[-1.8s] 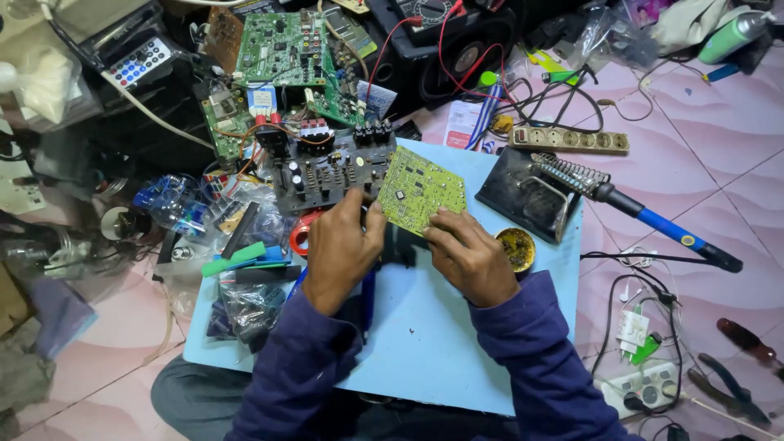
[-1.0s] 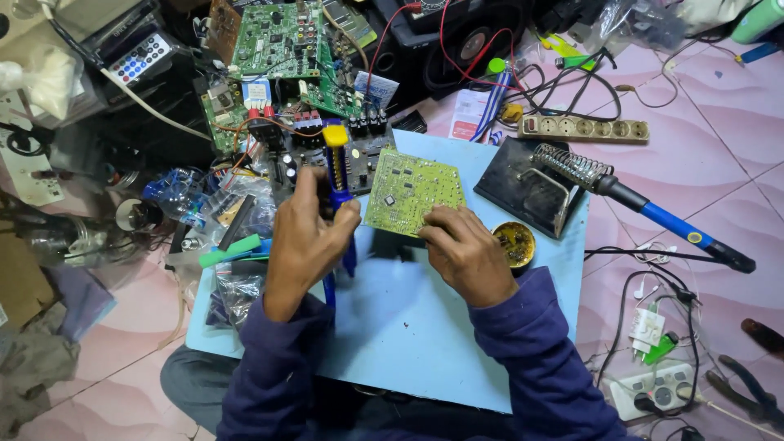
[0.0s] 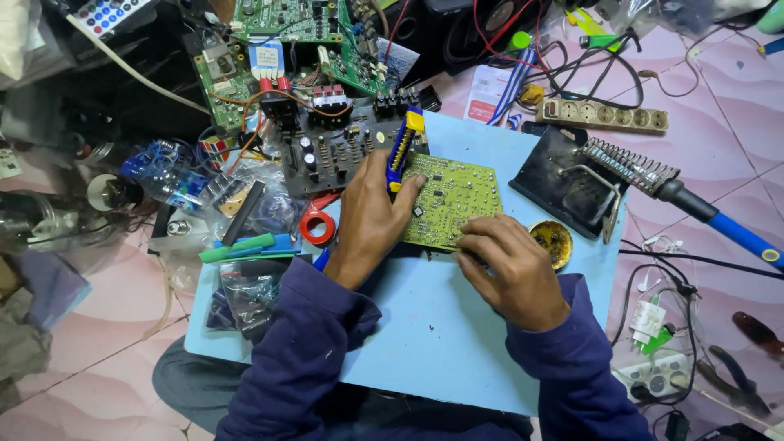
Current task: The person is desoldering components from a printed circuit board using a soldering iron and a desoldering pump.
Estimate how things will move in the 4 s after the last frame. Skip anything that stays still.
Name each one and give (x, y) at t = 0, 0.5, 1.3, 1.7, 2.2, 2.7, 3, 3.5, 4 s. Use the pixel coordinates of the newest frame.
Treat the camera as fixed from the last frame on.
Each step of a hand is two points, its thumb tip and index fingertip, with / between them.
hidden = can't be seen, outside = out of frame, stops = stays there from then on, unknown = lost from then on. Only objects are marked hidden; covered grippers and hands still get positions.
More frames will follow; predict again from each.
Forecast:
blue-handled soldering iron: (710, 217) (710, 217) (731, 359) (640, 334) (646, 320) (641, 312) (637, 307) (634, 312) (627, 309)
right hand: (456, 249)/(458, 241) (731, 267)/(707, 243) (756, 361)/outside (645, 337)/(665, 327) (653, 321)/(658, 309) (644, 304)/(647, 298) (640, 302)/(643, 296) (638, 310)/(646, 300) (632, 310)/(642, 299)

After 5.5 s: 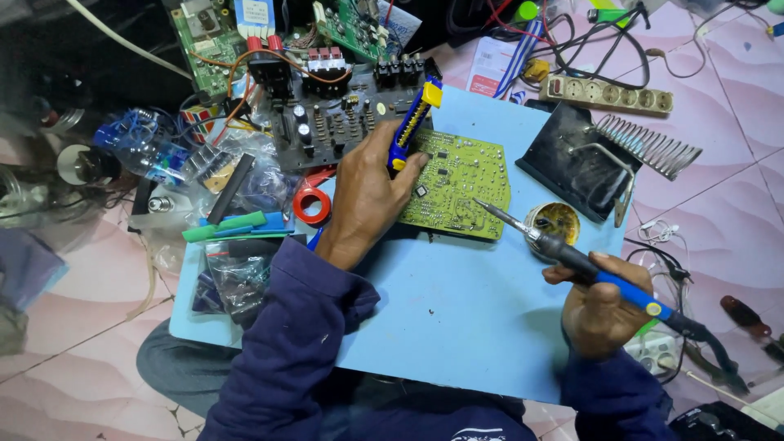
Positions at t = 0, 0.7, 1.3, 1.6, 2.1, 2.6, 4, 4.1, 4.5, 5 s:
blue-handled soldering iron: (590, 269) (558, 276) (569, 293) (567, 275) (558, 290) (558, 285) (535, 316) stops
right hand: (606, 294)/(604, 260) (550, 296)/(553, 274) (556, 303)/(575, 279) (549, 290)/(569, 253) (540, 290)/(561, 278) (544, 281)/(557, 270) (511, 319)/(514, 299) (512, 322)/(514, 300) (512, 326)/(511, 300) (506, 328)/(503, 308)

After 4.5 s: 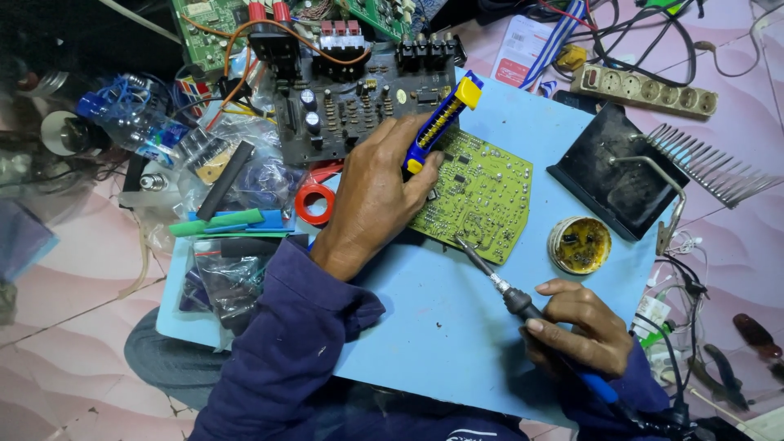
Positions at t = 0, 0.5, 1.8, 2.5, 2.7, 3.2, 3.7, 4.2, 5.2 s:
blue-handled soldering iron: (549, 338) (542, 336) (576, 308) (590, 279) (593, 274) (597, 254) (599, 235) stops
right hand: (522, 345)/(527, 322) (516, 345)/(516, 327) (573, 302)/(569, 292) (566, 278)/(574, 263) (573, 269)/(577, 263) (582, 247)/(590, 243) (582, 232)/(593, 224) (578, 240)/(590, 230) (593, 231)/(587, 233)

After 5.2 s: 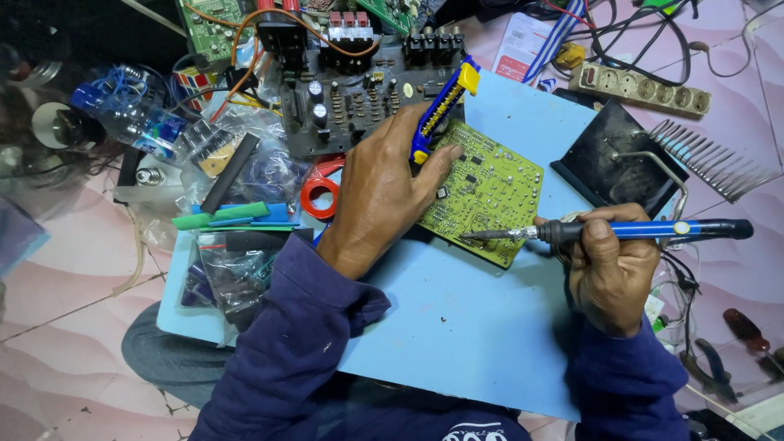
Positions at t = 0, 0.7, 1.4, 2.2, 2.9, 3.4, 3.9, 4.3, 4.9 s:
blue and yellow desoldering pump: (436, 123) (444, 129) (446, 129) (362, 145) (378, 161) (409, 183) (493, 165) (471, 176) (462, 186)
left hand: (452, 149)/(438, 108) (447, 162)/(442, 118) (451, 160)/(444, 118) (384, 167)/(358, 152) (373, 188)/(368, 177) (413, 207)/(405, 182) (474, 175)/(484, 152) (453, 193)/(467, 157) (442, 205)/(442, 179)
right hand: (597, 223)/(590, 225) (603, 217)/(591, 221) (598, 213)/(585, 210) (601, 210)/(588, 210) (598, 212)/(579, 217) (603, 213)/(583, 220) (599, 214)/(580, 218) (602, 213)/(585, 217) (628, 219)/(606, 224)

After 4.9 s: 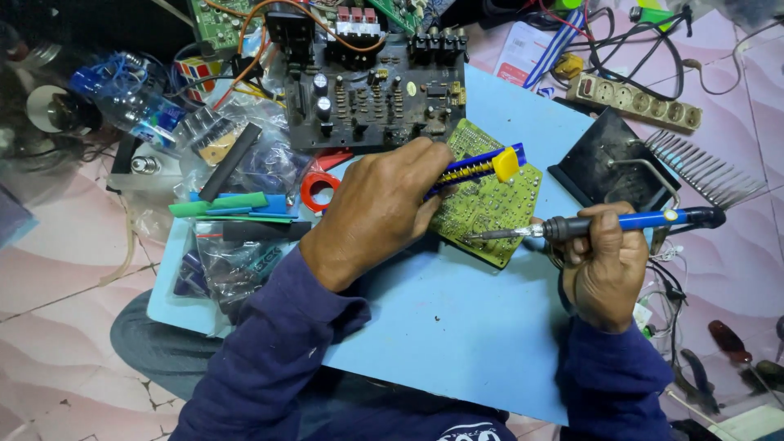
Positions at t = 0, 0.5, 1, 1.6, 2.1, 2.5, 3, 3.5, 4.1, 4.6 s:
blue and yellow desoldering pump: (459, 173) (457, 181) (455, 187) (501, 236) (499, 232) (450, 192) (449, 202) (449, 209) (456, 210) (458, 213)
blue-handled soldering iron: (601, 224) (609, 229) (631, 251) (590, 228) (608, 223) (627, 231) (627, 244) (625, 241) (615, 243) (613, 252)
left hand: (440, 192)/(441, 164) (428, 202)/(447, 160) (459, 197)/(450, 186) (489, 242)/(492, 229) (485, 240)/(506, 227) (427, 211)/(430, 187) (430, 222)/(421, 207) (428, 224)/(422, 208) (431, 228)/(426, 209) (434, 228)/(428, 212)
right hand: (613, 213)/(592, 218) (622, 220)/(599, 223) (618, 290)/(636, 258) (532, 244)/(582, 230) (543, 238)/(605, 225) (633, 246)/(653, 207) (647, 248)/(621, 239) (650, 241)/(624, 231) (627, 238)/(608, 235) (617, 250)/(605, 241)

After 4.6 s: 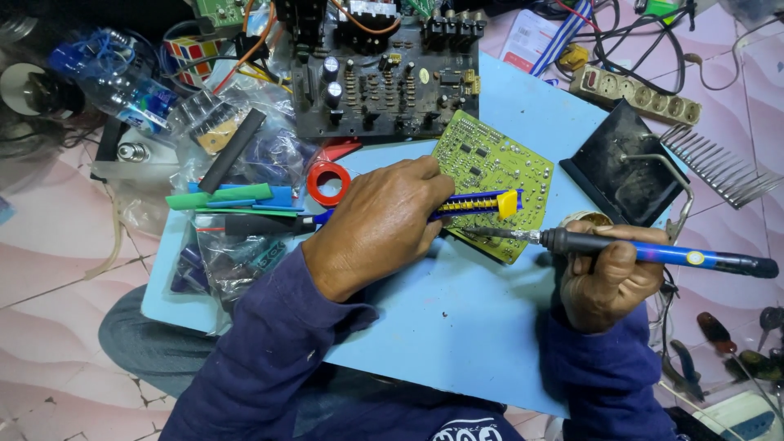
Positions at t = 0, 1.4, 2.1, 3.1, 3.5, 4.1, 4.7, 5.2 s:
blue and yellow desoldering pump: (463, 206) (465, 207) (466, 209) (468, 209) (468, 210) (472, 210) (448, 167) (452, 163)
blue-handled soldering iron: (619, 249) (616, 242) (614, 254) (542, 332) (539, 329) (537, 331) (536, 330) (540, 336)
left hand: (437, 221)/(432, 205) (435, 218)/(433, 205) (435, 220)/(437, 204) (439, 221)/(439, 205) (439, 221)/(439, 207) (444, 225)/(444, 206) (426, 189)/(423, 168) (430, 188)/(429, 164)
right hand: (623, 246)/(610, 238) (623, 235)/(612, 235) (613, 244)/(612, 241) (524, 346)/(546, 332) (522, 345)/(543, 330) (517, 350)/(535, 328) (520, 349)/(529, 326) (512, 352)/(534, 327)

